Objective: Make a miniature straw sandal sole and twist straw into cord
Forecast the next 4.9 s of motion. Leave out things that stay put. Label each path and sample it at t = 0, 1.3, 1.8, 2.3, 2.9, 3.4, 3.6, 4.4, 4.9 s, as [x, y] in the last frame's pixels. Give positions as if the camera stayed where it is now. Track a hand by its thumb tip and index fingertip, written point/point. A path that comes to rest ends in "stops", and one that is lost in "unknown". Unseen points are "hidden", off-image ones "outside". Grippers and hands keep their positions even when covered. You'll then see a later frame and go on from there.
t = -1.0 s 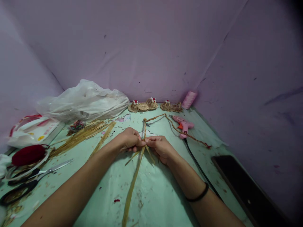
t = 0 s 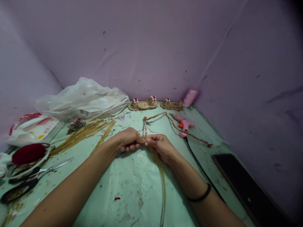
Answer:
left hand: [147, 143]/[144, 145] [144, 141]/[140, 142] [138, 147]/[139, 150] [144, 145]/[143, 149] [140, 146]/[139, 148] [142, 146]/[139, 147] [141, 147]/[142, 148] [141, 147]/[140, 150] [138, 150]/[138, 154]
right hand: [144, 141]/[146, 145] [150, 135]/[148, 141] [143, 142]/[147, 147] [143, 141]/[145, 145] [141, 145]/[139, 147] [145, 151]/[141, 155] [143, 155]/[140, 155] [143, 149]/[141, 150] [142, 144]/[146, 148]

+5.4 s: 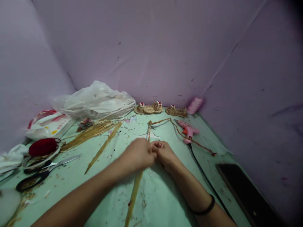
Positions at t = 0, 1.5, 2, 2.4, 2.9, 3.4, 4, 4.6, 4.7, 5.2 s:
wide straw strip: [104, 146] [104, 146] [104, 148] [128, 126] [165, 155] [171, 165] [179, 166] [135, 188] [136, 186] [137, 193]
left hand: [153, 157]/[150, 160] [149, 151]/[149, 151] unknown
right hand: [147, 146]/[150, 150] [152, 131]/[152, 133] [118, 128]/[119, 128] [137, 111]/[136, 110] [154, 144]/[157, 146] [153, 149]/[154, 151] [154, 150]/[153, 152] [149, 150]/[153, 150] [149, 150]/[152, 149] [151, 152]/[157, 150]

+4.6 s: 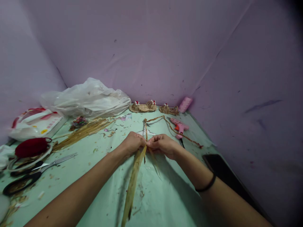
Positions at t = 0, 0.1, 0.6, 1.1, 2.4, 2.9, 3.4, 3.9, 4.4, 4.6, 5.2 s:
left hand: [148, 145]/[145, 146] [149, 144]/[146, 146] [144, 147]/[141, 151] [152, 159]/[152, 159] [149, 148]/[145, 150] [150, 148]/[148, 150] [148, 150]/[148, 153] [152, 160]/[152, 160] [151, 149]/[150, 152] [149, 150]/[147, 151] [148, 150]/[147, 150]
right hand: [145, 145]/[149, 145] [145, 145]/[148, 144] [147, 147]/[153, 145] [147, 146]/[151, 146] [150, 153]/[148, 155] [152, 142]/[152, 146] [150, 149]/[151, 150] [150, 150]/[151, 149] [150, 147]/[152, 150] [150, 149]/[149, 150] [149, 154]/[148, 159]

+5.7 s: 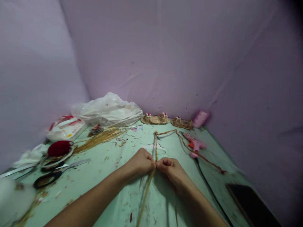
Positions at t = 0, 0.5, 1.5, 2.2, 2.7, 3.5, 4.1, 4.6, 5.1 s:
thin straw strip: hidden hidden [122, 157] [122, 157] [135, 162] [135, 181] [139, 192] [137, 181] [140, 177]
left hand: [153, 169]/[154, 172] [119, 134]/[120, 136] [108, 138]/[107, 139] [124, 158]/[135, 151] [131, 162]/[135, 167] [153, 169]/[142, 174] [153, 170]/[153, 173] stops

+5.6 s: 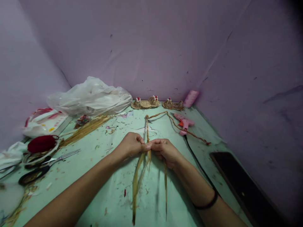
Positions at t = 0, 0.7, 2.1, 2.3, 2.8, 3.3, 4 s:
thin straw strip: [149, 158] [158, 171] hidden hidden hidden hidden hidden
left hand: [151, 148]/[144, 147] [148, 148]/[145, 150] [145, 150]/[145, 151] [146, 149]/[145, 151] [146, 149]/[144, 151] [140, 152]/[141, 156] [146, 147]/[147, 152]
right hand: [147, 146]/[148, 147] [147, 145]/[150, 151] [150, 153]/[148, 156] [149, 158]/[144, 158] [151, 140]/[149, 143] [146, 149]/[147, 151] [145, 148]/[148, 151]

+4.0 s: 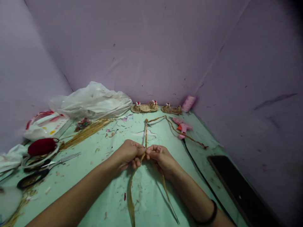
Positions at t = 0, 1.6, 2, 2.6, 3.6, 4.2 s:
left hand: [146, 150]/[147, 155] [141, 157]/[140, 161] [147, 175]/[149, 170] [144, 158]/[144, 160] [144, 159]/[142, 161] [141, 161]/[139, 167]
right hand: [145, 151]/[148, 154] [144, 156]/[148, 157] [144, 154]/[145, 156] [143, 156]/[146, 158] [146, 157]/[149, 165] [146, 158]/[146, 160]

